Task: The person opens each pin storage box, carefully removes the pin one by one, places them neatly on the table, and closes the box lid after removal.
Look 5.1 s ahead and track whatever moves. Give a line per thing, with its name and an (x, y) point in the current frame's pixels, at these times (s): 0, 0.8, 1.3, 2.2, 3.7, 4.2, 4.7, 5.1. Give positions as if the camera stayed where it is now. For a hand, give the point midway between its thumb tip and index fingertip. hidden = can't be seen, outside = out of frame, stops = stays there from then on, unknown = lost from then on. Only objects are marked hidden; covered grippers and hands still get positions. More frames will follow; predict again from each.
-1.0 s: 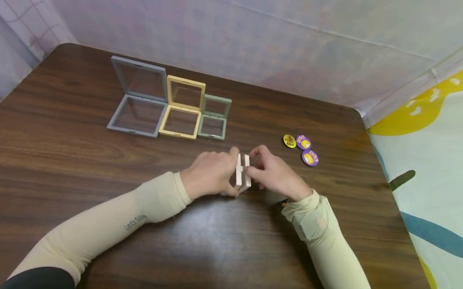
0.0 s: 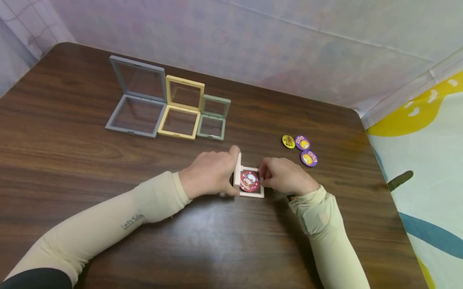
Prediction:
round red pin: (249, 181) (258, 170) (277, 162) (294, 156) stops
left hand: (235, 179) (236, 178) (236, 178) (236, 179) (236, 178) (237, 178) (241, 169) (237, 167)
right hand: (260, 180) (257, 172) (274, 164) (291, 161) (248, 185) (247, 186) (249, 190) (246, 202)

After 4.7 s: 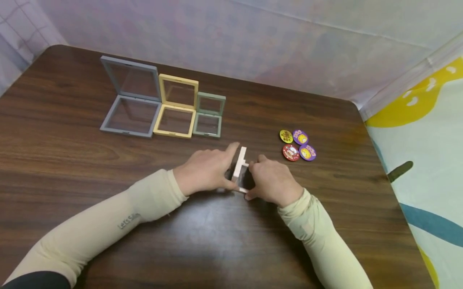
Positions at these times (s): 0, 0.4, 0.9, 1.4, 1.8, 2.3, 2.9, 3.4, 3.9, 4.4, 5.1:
small pale pink box: (241, 170) (245, 166) (243, 157) (242, 152) (242, 141) (239, 135) (240, 125) (241, 120) (240, 120) (237, 120) (236, 118)
left hand: (238, 166) (234, 164) (226, 184) (221, 194) (221, 189) (229, 174) (225, 158) (232, 149) stops
right hand: (248, 187) (244, 199) (241, 182) (243, 177) (233, 175) (232, 174) (222, 182) stops

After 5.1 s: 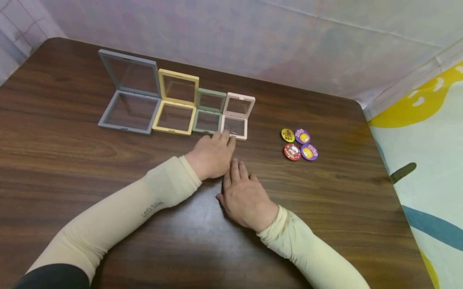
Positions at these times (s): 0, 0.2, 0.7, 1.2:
left hand: (233, 147) (232, 147) (227, 137) (156, 61)
right hand: (221, 180) (221, 180) (204, 197) (201, 203)

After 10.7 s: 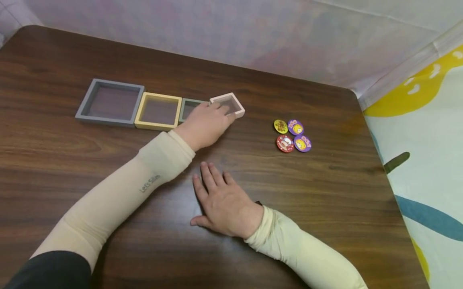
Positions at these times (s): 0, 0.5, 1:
small pale pink box: (228, 108) (226, 118) (225, 119)
left hand: (229, 121) (222, 128) (220, 133)

